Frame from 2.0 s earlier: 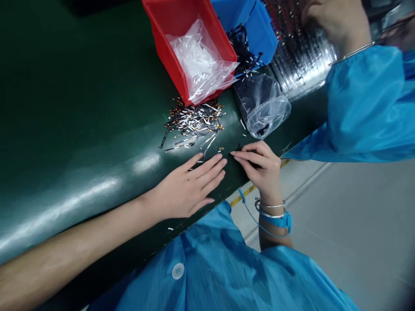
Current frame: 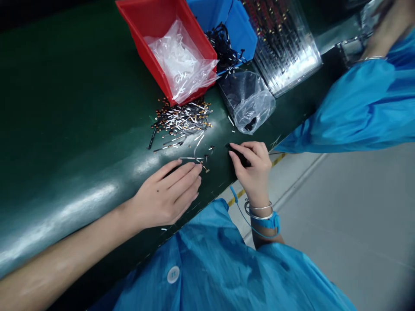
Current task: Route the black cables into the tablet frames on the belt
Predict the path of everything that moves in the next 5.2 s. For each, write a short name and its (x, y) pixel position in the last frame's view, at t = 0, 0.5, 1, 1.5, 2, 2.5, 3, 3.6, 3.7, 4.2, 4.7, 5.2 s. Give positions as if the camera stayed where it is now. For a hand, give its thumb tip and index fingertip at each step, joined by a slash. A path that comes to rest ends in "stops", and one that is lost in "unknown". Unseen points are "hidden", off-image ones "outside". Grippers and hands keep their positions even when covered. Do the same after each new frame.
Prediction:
thin black flex cable: hidden hidden hidden hidden (209, 155) (171, 149) (145, 172) hidden hidden hidden hidden (139, 161)
left hand: (195, 192)/(202, 180) (193, 187)/(202, 175) (187, 178)/(196, 166) (196, 156)/(195, 161) (210, 153)/(208, 154) unknown
right hand: (233, 151)/(228, 147) (230, 151)/(226, 150) (221, 157)/(220, 159) (216, 164)/(214, 168) (228, 160)/(225, 164) (187, 134)/(193, 139) unknown

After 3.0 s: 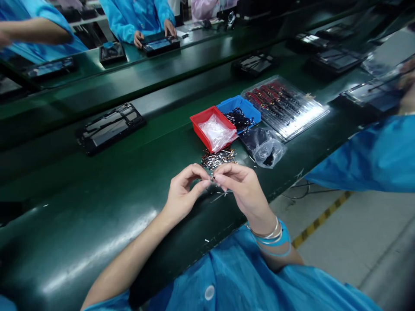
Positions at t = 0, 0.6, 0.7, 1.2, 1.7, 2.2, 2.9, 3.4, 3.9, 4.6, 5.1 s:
open black tablet frame: (112, 127) (112, 127) (112, 127) (112, 127) (112, 127) (112, 127) (112, 127) (112, 127) (63, 137) (154, 202) (154, 202)
thin black flex cable: (213, 180) (214, 184) (214, 184) (215, 187) (210, 182) (209, 178) (194, 180) (184, 175) (181, 178) (180, 217) (177, 217)
left hand: (212, 180)/(209, 183) (216, 185)/(212, 187) (215, 186)/(212, 188) (214, 185)/(212, 189) (213, 184)/(208, 193) (205, 181)/(205, 191) (194, 187)/(200, 197) unknown
right hand: (212, 177)/(214, 177) (213, 182)/(215, 185) (214, 183)/(215, 186) (216, 188)/(213, 190) (215, 181)/(209, 179) (213, 173)/(212, 177) (196, 172)/(197, 175) (191, 160)/(193, 167) (189, 164)/(190, 169) (181, 193)/(187, 197) (178, 219)/(182, 227)

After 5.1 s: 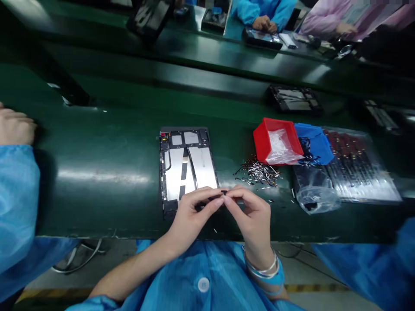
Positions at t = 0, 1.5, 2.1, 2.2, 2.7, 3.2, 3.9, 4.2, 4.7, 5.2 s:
thin black flex cable: (224, 194) (206, 191) (202, 184) (202, 184) (202, 181) (203, 181) (203, 181) (203, 183) (205, 181) (215, 183)
left hand: (225, 199)/(231, 197) (206, 192)/(205, 204) (203, 184)/(202, 195) (202, 183)/(202, 194) (202, 181)/(202, 192) (204, 180)/(204, 190) (204, 182)/(204, 192) (203, 183)/(205, 191) (207, 182)/(207, 192) (206, 191)/(211, 195)
right hand: (224, 196)/(223, 205) (211, 193)/(206, 193) (224, 171)/(221, 173) (226, 164)/(225, 169) (235, 164)/(230, 164) (224, 167)/(224, 170) (206, 183)/(203, 182) (208, 189)/(199, 182) (207, 183)/(204, 181) (223, 169)/(222, 173)

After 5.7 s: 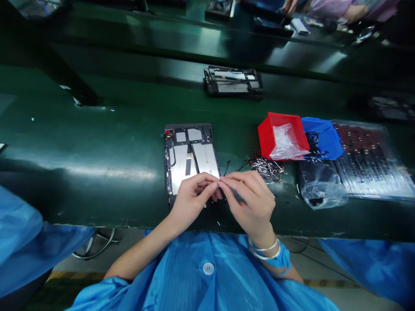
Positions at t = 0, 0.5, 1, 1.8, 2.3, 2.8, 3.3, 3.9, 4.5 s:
open black tablet frame: (233, 81) (233, 81) (233, 81) (233, 81) (219, 71) (208, 95) (186, 147) (215, 196) (215, 196)
thin black flex cable: (223, 175) (216, 172) (214, 164) (253, 160) (254, 157) (256, 156) (270, 153) (231, 157) (212, 181)
left hand: (221, 182)/(222, 187) (218, 173)/(216, 163) (219, 180)/(227, 163) (212, 122)/(211, 96) (198, 66)/(196, 68) unknown
right hand: (225, 181)/(221, 181) (286, 143)/(278, 141) (224, 178)/(221, 182) (261, 158)/(255, 158) (267, 154)/(258, 154) (272, 152)/(261, 153) (278, 149)/(276, 148) (230, 155)/(234, 153) (218, 180)/(223, 181)

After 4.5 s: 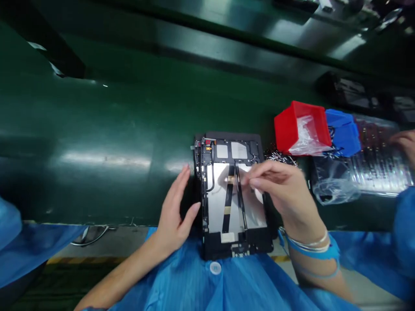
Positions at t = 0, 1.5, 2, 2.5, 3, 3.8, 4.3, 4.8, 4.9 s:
open black tablet frame: (233, 197) (233, 197) (233, 197) (233, 197) (239, 196) (206, 72) outside stops
thin black flex cable: (237, 180) (215, 183) (215, 177) (215, 165) (215, 182) (215, 182) (215, 182) hidden hidden
left hand: (198, 204)/(191, 172) (207, 223)/(212, 197) (208, 223)/(213, 200) (215, 214)/(218, 187) (205, 222)/(207, 193) (179, 89)/(184, 70) unknown
right hand: (247, 180)/(251, 181) (211, 173)/(217, 174) (214, 172)/(216, 174) (249, 169)/(246, 160) (263, 192)/(260, 186) (299, 195)/(294, 196) (290, 203)/(285, 204) (283, 199)/(280, 204) (286, 200)/(282, 205)

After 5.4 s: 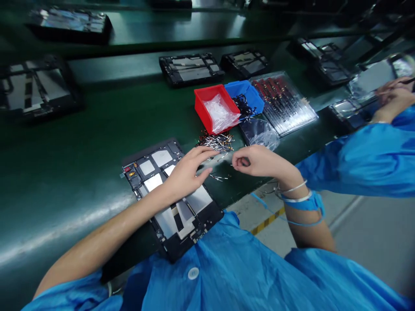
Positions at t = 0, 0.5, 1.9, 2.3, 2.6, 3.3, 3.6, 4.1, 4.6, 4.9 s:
open black tablet frame: (191, 68) (191, 68) (191, 68) (191, 68) (158, 68) (145, 89) (148, 186) (161, 180) stops
thin black flex cable: (225, 155) (213, 151) (187, 134) (188, 133) (203, 126) (219, 124) (259, 110) (143, 193) (138, 182) (137, 182)
left hand: (211, 166)/(221, 155) (215, 156)/(209, 166) (182, 139)/(181, 116) (174, 121)/(172, 108) (139, 85)/(125, 74) (132, 101)/(130, 104) (145, 232)/(146, 225) (100, 262)/(110, 256) (131, 223)/(131, 199) (132, 220)/(132, 199)
right hand: (240, 165)/(238, 169) (223, 147)/(215, 154) (215, 111)/(208, 113) (193, 129)/(186, 131) (210, 119)/(202, 114) (225, 116)/(225, 115) (244, 113)/(252, 107) (131, 184)/(133, 178) (128, 173)/(125, 169) (126, 171)/(131, 171)

